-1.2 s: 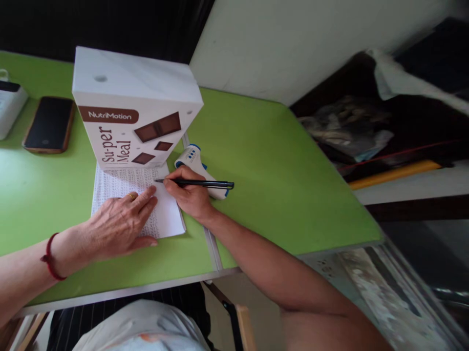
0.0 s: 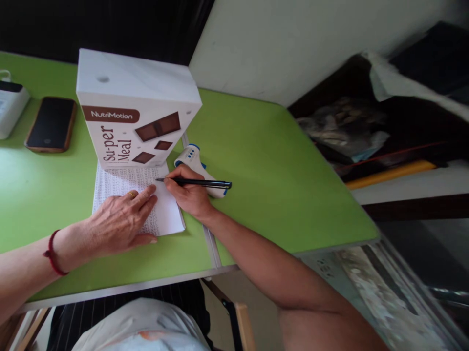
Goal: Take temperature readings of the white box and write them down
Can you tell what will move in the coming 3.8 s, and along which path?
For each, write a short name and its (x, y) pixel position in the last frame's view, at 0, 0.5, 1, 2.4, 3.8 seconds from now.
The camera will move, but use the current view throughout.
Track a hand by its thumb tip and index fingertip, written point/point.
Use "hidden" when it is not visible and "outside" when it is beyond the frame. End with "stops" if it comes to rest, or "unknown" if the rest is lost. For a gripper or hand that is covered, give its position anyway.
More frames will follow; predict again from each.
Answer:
black pen: (194, 182) (195, 182) (196, 182) (198, 181) (187, 241)
left hand: (152, 235)/(152, 202) (152, 236)/(151, 201) (152, 235)/(152, 200) (153, 235)/(151, 201) (121, 163)/(106, 133)
right hand: (166, 180)/(169, 184) (167, 180)/(170, 184) (168, 179)/(170, 184) (169, 177)/(173, 183) (151, 216)/(162, 195)

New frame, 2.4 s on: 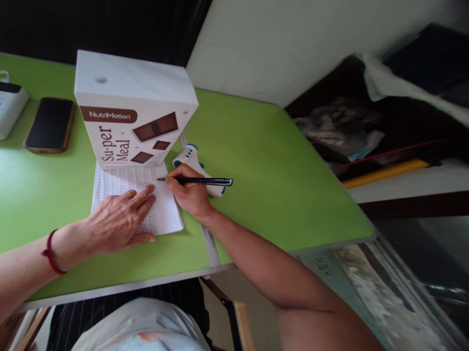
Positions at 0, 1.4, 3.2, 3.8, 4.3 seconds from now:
white Super Meal box: (134, 112) (132, 115) hidden (133, 125) (142, 133)
white and blue infrared thermometer: (193, 166) (193, 166) (171, 186) (164, 189) (163, 194)
black pen: (196, 180) (189, 194) stops
left hand: (152, 234)/(150, 201) (120, 163)/(105, 133) unknown
right hand: (168, 177)/(171, 183) (150, 216)/(161, 195) (163, 197)/(157, 185) (157, 197)/(150, 189) (151, 201)/(147, 198)

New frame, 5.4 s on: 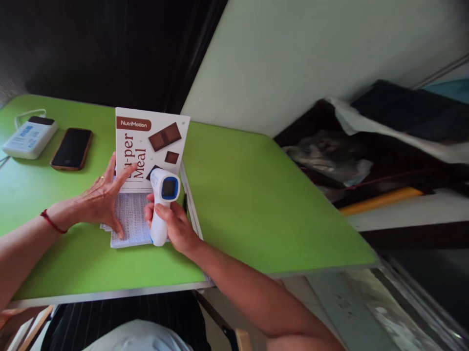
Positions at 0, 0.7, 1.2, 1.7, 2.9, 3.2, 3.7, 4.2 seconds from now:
white and blue infrared thermometer: (163, 201) (160, 198) (163, 200) (165, 199) (204, 181) (192, 179) stops
black pen: (185, 204) (185, 204) (185, 204) (185, 204) (185, 204) (185, 204) (192, 227) (193, 214)
left hand: (123, 238)/(133, 164) (125, 236)/(133, 161) (124, 234)/(132, 162) (123, 235)/(132, 161) (123, 234)/(133, 162) (126, 232)/(133, 162) (131, 187)/(126, 153) unknown
right hand: (153, 204)/(148, 202) (148, 205)/(149, 205) (148, 205)/(149, 204) (149, 205)/(150, 204) (187, 188)/(185, 188) (189, 191)/(193, 183) (186, 210)/(182, 210) (185, 210)/(179, 194)

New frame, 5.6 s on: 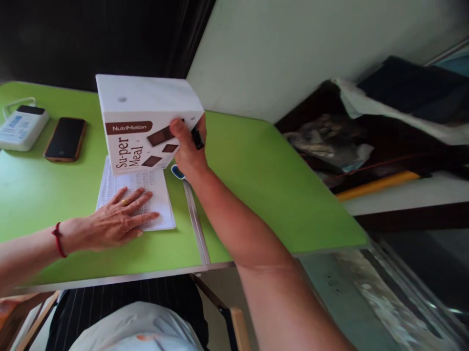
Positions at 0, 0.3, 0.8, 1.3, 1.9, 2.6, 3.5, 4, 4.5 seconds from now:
black pen: (196, 137) (190, 143) (213, 150) (189, 172) (185, 185) (184, 187) (185, 185) (185, 186) (189, 184)
left hand: (141, 229)/(160, 217) (138, 230)/(162, 224) (160, 271)/(171, 225) (163, 228)/(161, 230) (154, 229)/(154, 208) stops
right hand: (164, 122)/(170, 111) (165, 128)/(176, 119) (202, 129)/(202, 123) (164, 180)/(165, 179) (161, 184)/(165, 189) (160, 184)/(164, 190) (162, 184)/(166, 190) (163, 183)/(168, 188) (166, 183)/(170, 187)

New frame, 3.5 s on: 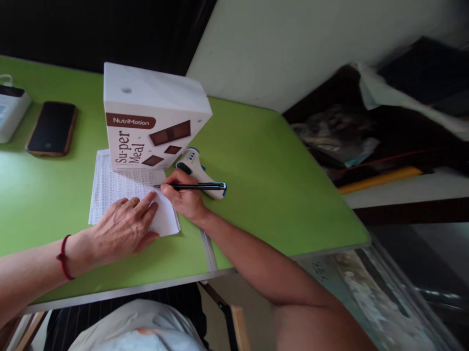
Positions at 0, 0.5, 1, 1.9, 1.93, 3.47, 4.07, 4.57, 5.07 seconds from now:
white Super Meal box: (153, 118) (153, 118) (153, 118) (153, 118) (153, 118) (147, 125) (142, 138) (138, 134) (138, 139)
white and blue infrared thermometer: (198, 171) (198, 171) (198, 171) (198, 171) (198, 171) (198, 171) (198, 171) (186, 161) (170, 192)
black pen: (191, 186) (191, 187) (195, 184) (193, 184) (193, 184) (132, 229) stops
left hand: (152, 230)/(152, 208) (151, 231)/(152, 209) (151, 231)/(151, 209) (151, 231)/(153, 208) (151, 231)/(153, 208) (131, 160)/(112, 131) (122, 162)/(114, 146) (120, 159)/(118, 146) (125, 166)/(120, 147)
right hand: (163, 183)/(169, 189) (164, 182)/(170, 188) (168, 181)/(173, 187) (166, 182)/(172, 187) (166, 182)/(172, 187) (148, 225)/(150, 225) (147, 224)/(147, 223) (182, 172)/(188, 171) (161, 185)/(153, 186)

